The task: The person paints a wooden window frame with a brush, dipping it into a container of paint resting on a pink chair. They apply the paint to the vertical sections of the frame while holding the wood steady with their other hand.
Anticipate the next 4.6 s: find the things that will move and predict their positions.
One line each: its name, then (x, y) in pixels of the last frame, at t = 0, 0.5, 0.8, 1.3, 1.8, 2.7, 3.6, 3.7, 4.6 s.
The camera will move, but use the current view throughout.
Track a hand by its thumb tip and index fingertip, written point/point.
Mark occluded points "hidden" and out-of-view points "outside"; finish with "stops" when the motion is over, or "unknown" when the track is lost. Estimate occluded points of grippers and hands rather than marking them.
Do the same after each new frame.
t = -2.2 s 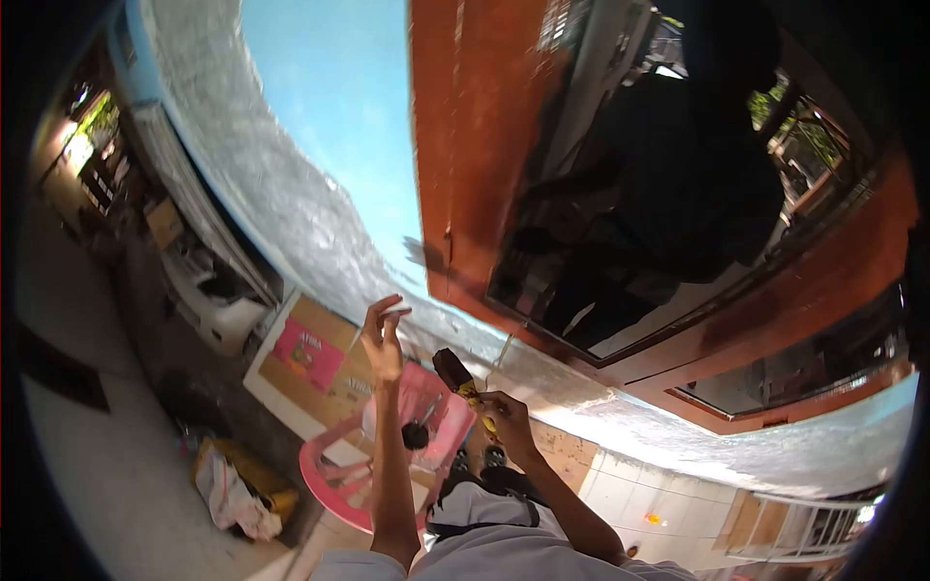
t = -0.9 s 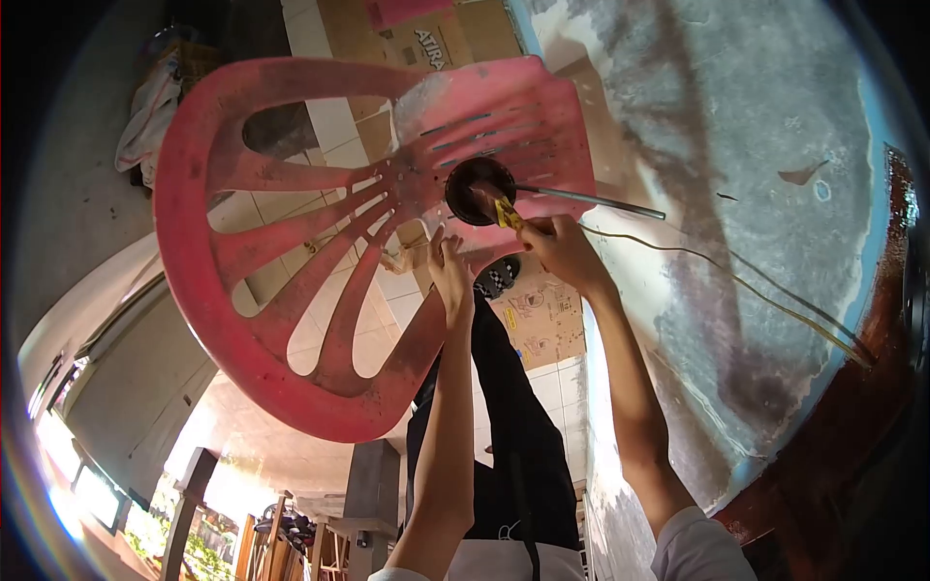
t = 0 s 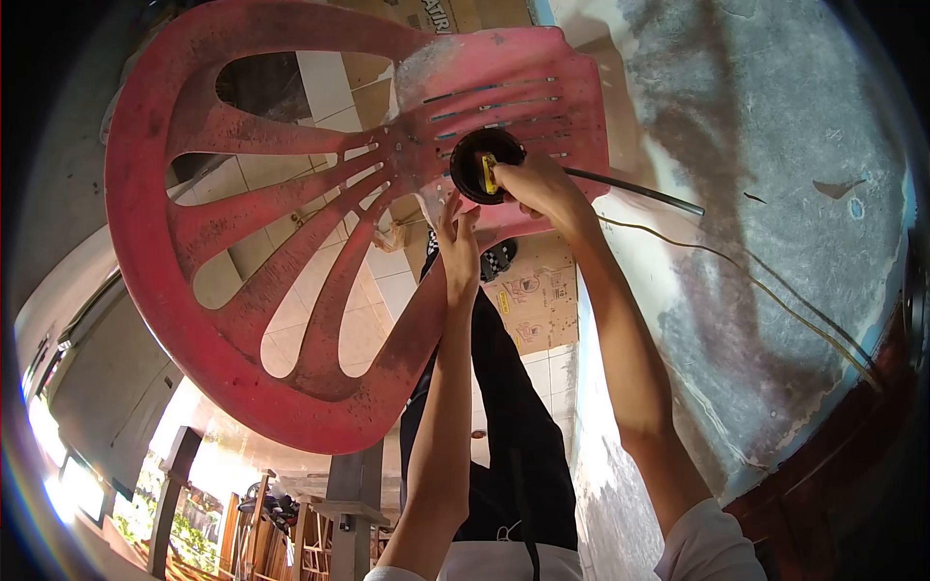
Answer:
yellow-handled paintbrush: (487, 170) (518, 203) (522, 214) (522, 218) (521, 209) stops
right hand: (496, 167)/(510, 198) (535, 235)/(529, 212) (533, 243)/(530, 215) (534, 242)/(533, 209) (530, 239)/(537, 207) (535, 232)/(538, 213) (531, 233)/(531, 220) stops

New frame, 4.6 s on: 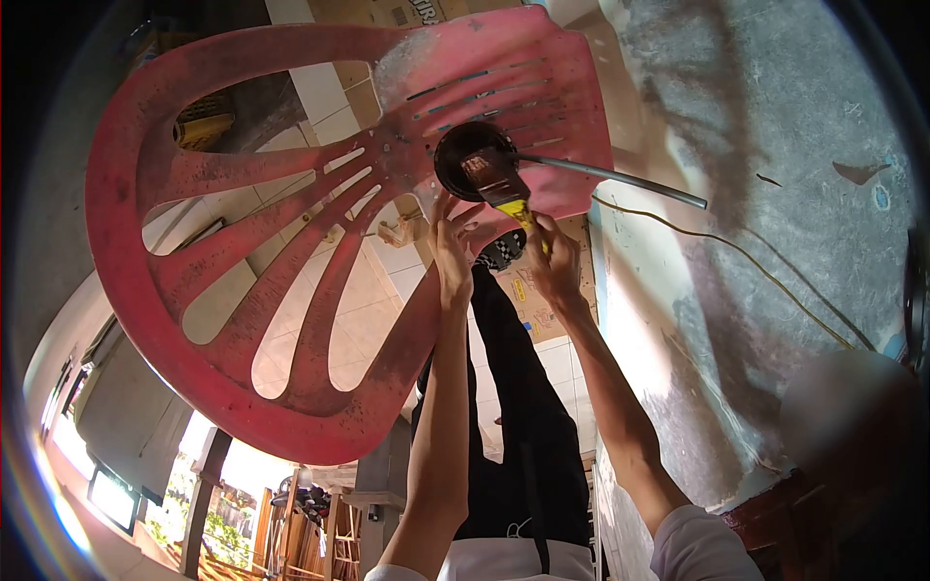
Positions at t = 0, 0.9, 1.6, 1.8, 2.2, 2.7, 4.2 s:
right hand: (529, 228)/(529, 216) (539, 218)/(515, 241) (527, 225)/(524, 224) (529, 224)/(527, 223) (528, 229)/(527, 224) (531, 233)/(531, 225) (537, 235)/(540, 221)

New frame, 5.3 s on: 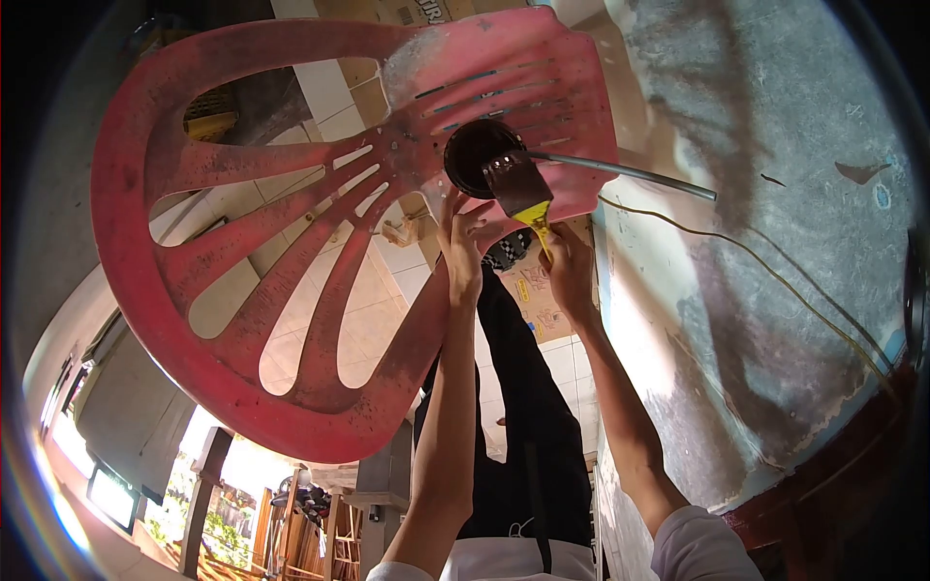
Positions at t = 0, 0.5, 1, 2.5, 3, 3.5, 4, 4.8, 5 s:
yellow-handled paintbrush: (530, 211) (539, 222) (518, 216) hidden outside hidden hidden hidden hidden
left hand: (464, 206)/(457, 181) (461, 206)/(457, 183) (462, 209)/(456, 183) (715, 481)/(751, 442) (766, 570)/(777, 541) unknown
right hand: (548, 234)/(536, 238) (558, 229)/(540, 260) (545, 222)/(540, 265) unknown

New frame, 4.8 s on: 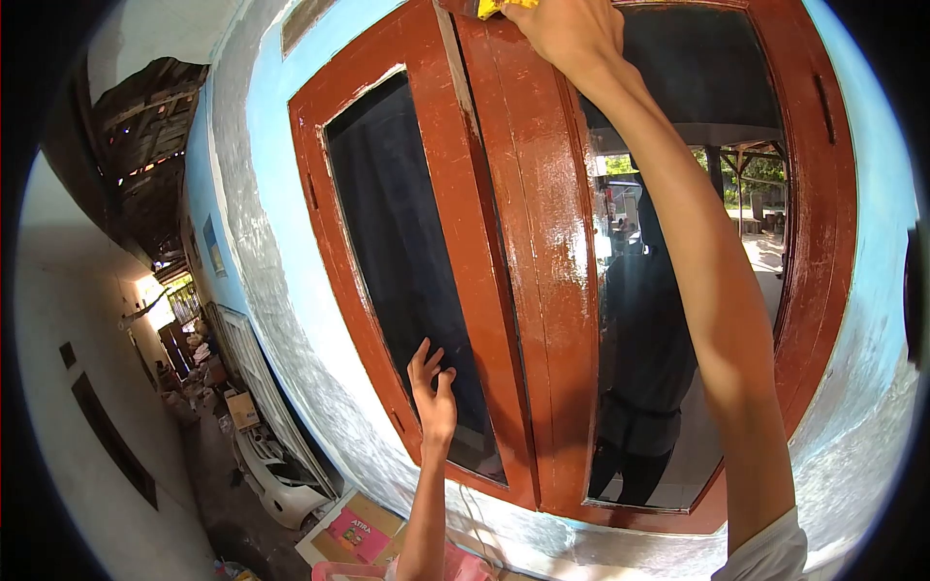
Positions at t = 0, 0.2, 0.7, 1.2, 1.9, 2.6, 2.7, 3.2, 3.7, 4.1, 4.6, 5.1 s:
yellow-handled paintbrush: (487, 6) (486, 11) (483, 16) (488, 27) (502, 90) (515, 85) (504, 95) (511, 119) (510, 130) (504, 117) (513, 144) (515, 158)
right hand: (514, 1)/(529, 10) (507, 11)/(525, 23) (505, 13)/(525, 16) (510, 22)/(531, 32) (528, 98)/(537, 93) (539, 97)/(555, 100) (526, 102)/(542, 105) (533, 121)/(545, 122) (536, 133)/(548, 128) (528, 126)/(539, 110) (534, 155)/(541, 143) (539, 178)/(545, 170)

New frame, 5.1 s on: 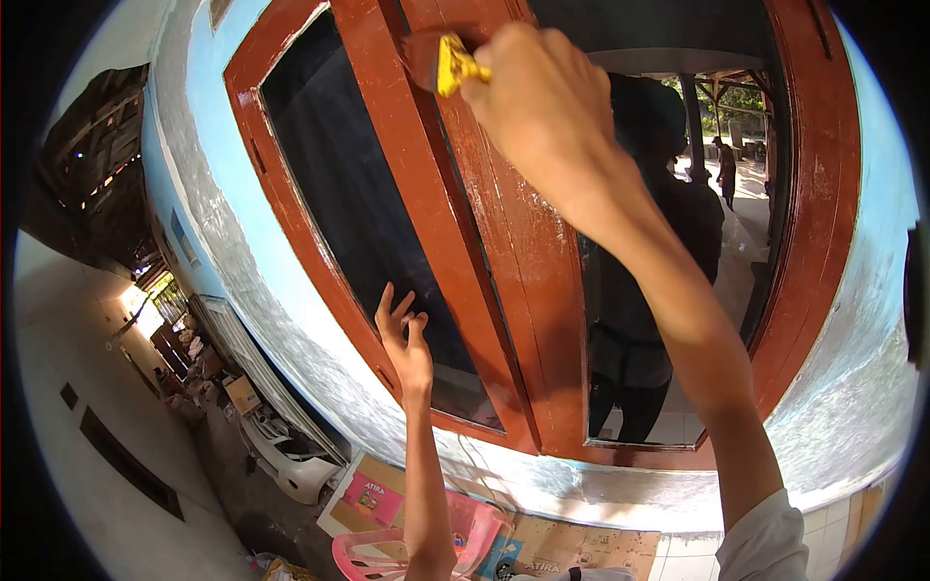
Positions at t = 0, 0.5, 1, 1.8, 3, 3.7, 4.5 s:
yellow-handled paintbrush: (450, 65) (494, 155) (519, 218) outside outside outside outside
right hand: (482, 83)/(490, 75) (527, 179)/(535, 166) (553, 244)/(555, 230) outside outside outside outside

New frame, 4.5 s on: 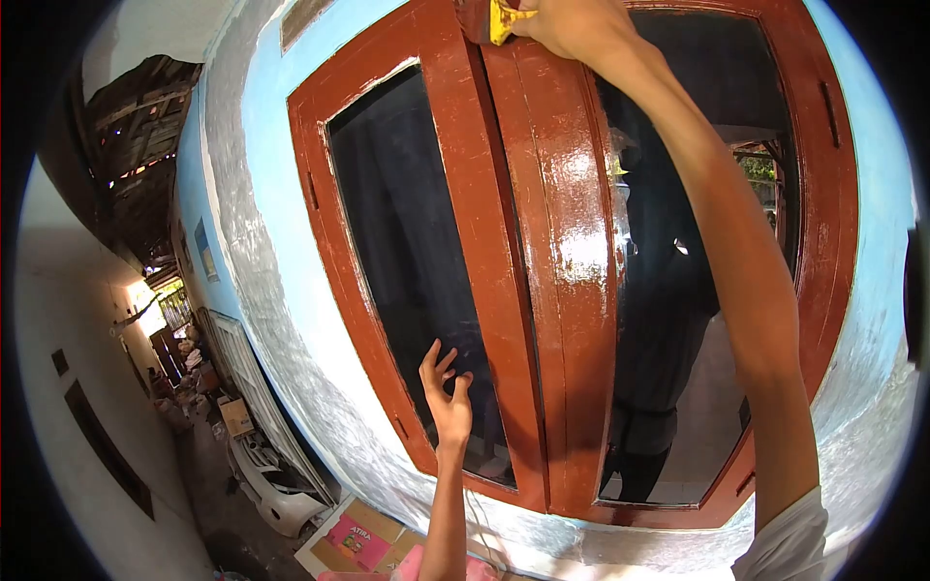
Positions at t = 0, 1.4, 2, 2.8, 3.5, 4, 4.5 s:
yellow-handled paintbrush: (500, 19) outside outside outside outside outside outside
left hand: (464, 377)/(438, 342) (454, 376)/(432, 340) (460, 378)/(438, 344) (457, 362)/(431, 327) (457, 340)/(430, 305) (443, 336)/(420, 299) (439, 336)/(416, 298)
right hand: (530, 21)/(545, 23) outside outside outside (522, 1)/(544, 12) outside outside

